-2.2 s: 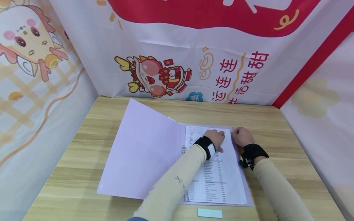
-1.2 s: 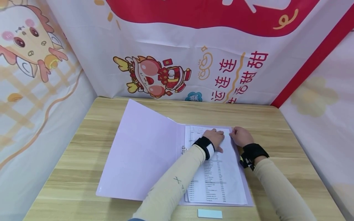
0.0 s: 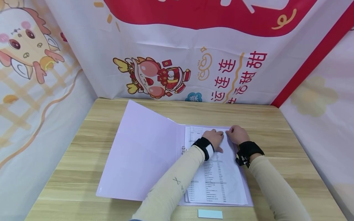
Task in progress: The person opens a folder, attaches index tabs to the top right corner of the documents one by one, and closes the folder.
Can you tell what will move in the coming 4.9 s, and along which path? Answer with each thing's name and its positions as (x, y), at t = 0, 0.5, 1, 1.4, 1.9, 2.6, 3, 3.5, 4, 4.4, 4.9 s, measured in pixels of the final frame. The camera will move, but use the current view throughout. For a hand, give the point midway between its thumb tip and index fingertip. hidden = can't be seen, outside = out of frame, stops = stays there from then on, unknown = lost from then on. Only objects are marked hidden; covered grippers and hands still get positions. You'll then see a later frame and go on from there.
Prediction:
light blue index tab: (226, 133) (226, 133) (228, 133) (229, 133) (233, 133) stops
left hand: (220, 144) (220, 144) (221, 144) (220, 145) (221, 143) (225, 171) (220, 181) (217, 179) (218, 179) (223, 186) (234, 192)
right hand: (226, 134) (227, 136) (230, 136) (231, 135) (233, 136) (239, 159) (239, 170) (237, 170) (231, 170) (231, 170) (234, 168)

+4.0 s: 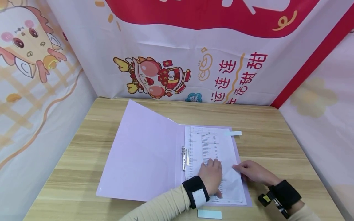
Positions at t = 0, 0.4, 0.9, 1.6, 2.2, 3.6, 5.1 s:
printed white sheet: (213, 164) (213, 164) (214, 164) (211, 159) (192, 158) (166, 160) (166, 162)
left hand: (218, 179) (223, 186) (235, 192) (211, 167) (169, 169) (139, 179) (146, 181)
right hand: (231, 170) (232, 170) (234, 168) (237, 155) (214, 146) (167, 153) (174, 155)

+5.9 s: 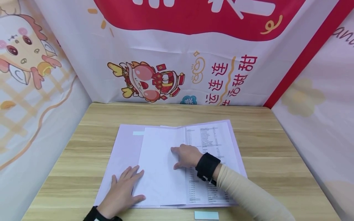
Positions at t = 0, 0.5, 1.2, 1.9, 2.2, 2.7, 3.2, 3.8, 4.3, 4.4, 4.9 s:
left hand: (143, 184) (143, 180) (143, 174) (151, 175) (163, 177) (190, 182) (196, 182) (196, 187) stops
right hand: (170, 158) (170, 158) (171, 156) (186, 155) (193, 159) (208, 174) (215, 198) (212, 213) (213, 216) stops

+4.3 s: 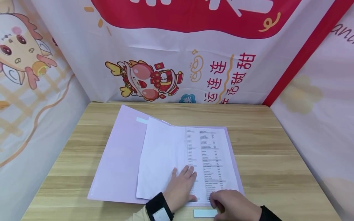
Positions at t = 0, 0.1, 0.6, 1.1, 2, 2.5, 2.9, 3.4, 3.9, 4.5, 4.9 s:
pad of light blue index tabs: (205, 213) (205, 213) (206, 214) (208, 211) (213, 183) (211, 177) (209, 174) (208, 170) stops
right hand: (211, 214) (211, 214) (211, 215) (213, 212) (219, 186) (217, 180) (213, 174) (209, 169) stops

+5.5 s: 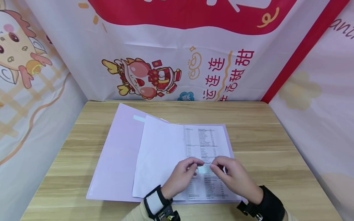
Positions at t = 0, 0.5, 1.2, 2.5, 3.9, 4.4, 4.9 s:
pad of light blue index tabs: (204, 170) (205, 174) (204, 174) (204, 171) (202, 173) (207, 186) (208, 201)
light blue index tab: (207, 169) (207, 168) (210, 168) (216, 165) (221, 163) (221, 161) (217, 163)
left hand: (198, 163) (202, 171) (204, 175) (202, 176) (202, 177) (207, 189) (209, 204)
right hand: (208, 168) (210, 167) (213, 166) (220, 163) (227, 159) (225, 157) (221, 160)

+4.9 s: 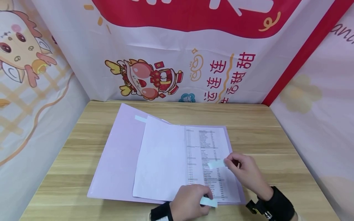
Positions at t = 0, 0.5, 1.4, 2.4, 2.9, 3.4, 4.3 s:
pad of light blue index tabs: (208, 202) (209, 211) (208, 215) (204, 215) stops
light blue index tab: (217, 164) (216, 165) (216, 166) (231, 133) (227, 130) stops
left hand: (209, 205) (207, 212) (207, 215) (206, 129) (215, 132) (217, 137) (218, 140)
right hand: (222, 161) (220, 163) (220, 162) (234, 133) (231, 129) stops

